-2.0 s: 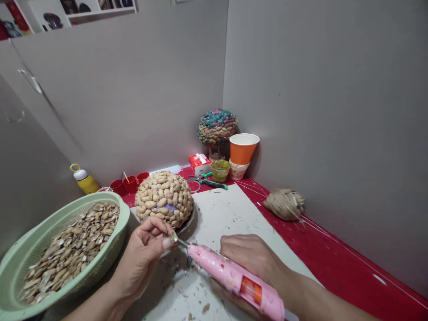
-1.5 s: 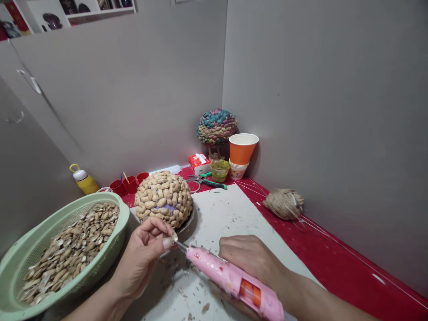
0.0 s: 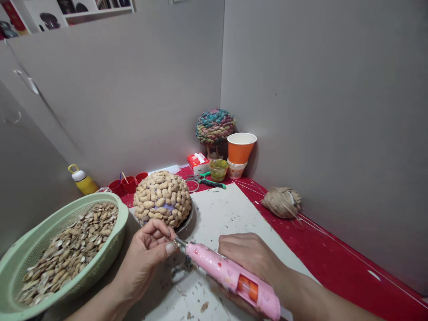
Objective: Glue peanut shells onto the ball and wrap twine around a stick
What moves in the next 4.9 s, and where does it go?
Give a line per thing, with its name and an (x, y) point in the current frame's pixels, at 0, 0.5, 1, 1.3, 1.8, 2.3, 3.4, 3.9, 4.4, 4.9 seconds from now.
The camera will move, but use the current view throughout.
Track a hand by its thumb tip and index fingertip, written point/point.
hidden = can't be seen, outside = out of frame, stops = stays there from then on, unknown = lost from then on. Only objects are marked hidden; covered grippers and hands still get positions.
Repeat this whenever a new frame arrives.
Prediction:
pink hot glue gun: (231, 277) (231, 276) (246, 278) (248, 214) (189, 162) (188, 173) stops
peanut shell: (176, 243) (174, 240) (161, 236) (114, 234) (119, 202) hidden hidden hidden hidden (154, 191)
left hand: (176, 244)/(167, 236) (174, 242)/(165, 236) (159, 239)/(148, 233) (112, 238)/(97, 230) (121, 205)/(111, 203) (144, 194)/(146, 198) (154, 194)/(161, 198) (152, 192)/(156, 194) (150, 191)/(156, 192) (150, 194)/(155, 193)
right hand: (220, 279)/(240, 280) (219, 277)/(239, 279) (221, 267)/(244, 280) (217, 221)/(210, 219) (172, 171)/(171, 174) (175, 181)/(172, 184) (176, 183)/(171, 177) stops

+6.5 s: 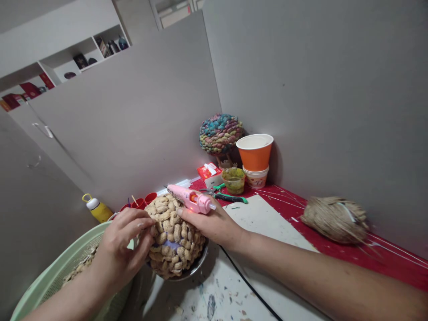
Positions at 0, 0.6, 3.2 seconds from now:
pink hot glue gun: (191, 199) (191, 200) (210, 218)
left hand: (150, 230)/(158, 225) (159, 248)/(160, 231) unknown
right hand: (180, 212)/(174, 206) (180, 211)/(175, 209) (177, 232)/(176, 214)

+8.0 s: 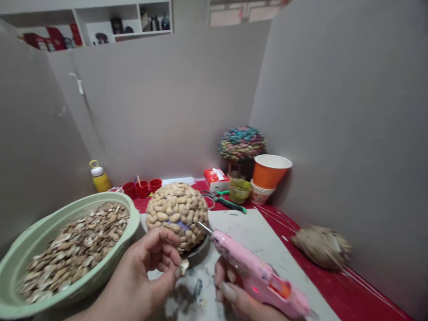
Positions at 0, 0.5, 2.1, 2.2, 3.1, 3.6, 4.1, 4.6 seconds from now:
pink hot glue gun: (255, 274) (248, 258) (252, 294) (243, 291) stops
peanut shell: (183, 267) (214, 275) (187, 251) (181, 243) (184, 247) (183, 245) (184, 247) (184, 248)
left hand: (186, 268)/(182, 247) (218, 276)/(211, 260) (187, 250)/(180, 247) (182, 241)/(176, 238) (186, 249)/(178, 245) stops
right hand: (224, 283)/(220, 283) (220, 266)/(221, 276) (238, 310)/(246, 312) (228, 304)/(237, 305) (227, 294)/(236, 297) (228, 297)/(238, 298) (230, 295)/(241, 300) (228, 290)/(245, 302)

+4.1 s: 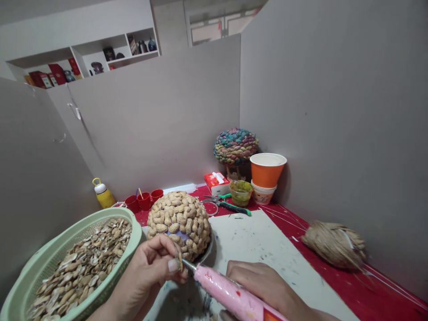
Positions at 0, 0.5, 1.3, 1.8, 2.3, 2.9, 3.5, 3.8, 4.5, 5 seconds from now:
peanut shell: (179, 259) (179, 261) (180, 266) (179, 269) (180, 269) (180, 267) (178, 263) (177, 261) (176, 258) (175, 257)
left hand: (180, 261)/(175, 258) (181, 261)/(175, 259) (180, 263)/(175, 259) (181, 267)/(175, 259) (182, 267)/(176, 260) (180, 265)/(175, 258) (178, 263)/(174, 252) (177, 262)/(173, 251) (177, 257)/(173, 247) (176, 256)/(172, 246)
right hand: (227, 307)/(242, 312) (226, 301)/(246, 314) (226, 301)/(249, 315) (225, 299)/(250, 315) (220, 305)/(243, 314) (225, 305)/(251, 311) (226, 314)/(253, 317) (227, 315)/(257, 314) (225, 299)/(255, 316) (226, 300)/(260, 317)

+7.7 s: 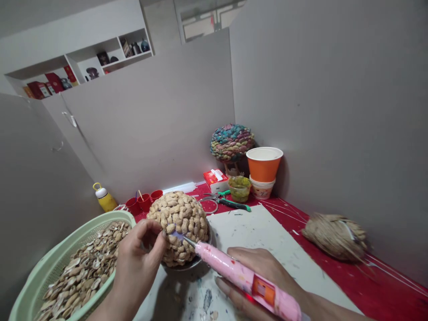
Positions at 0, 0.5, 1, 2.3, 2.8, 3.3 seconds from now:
pink hot glue gun: (244, 278) (242, 277) (242, 276) (239, 273) (239, 267) (237, 266)
left hand: (163, 233)/(163, 238) (160, 237)/(162, 233) (160, 248)/(166, 237) unknown
right hand: (222, 282)/(245, 295) (220, 277)/(242, 291) (220, 279)/(241, 291) (218, 280)/(227, 289) (219, 278)/(218, 276) (222, 282)/(227, 283)

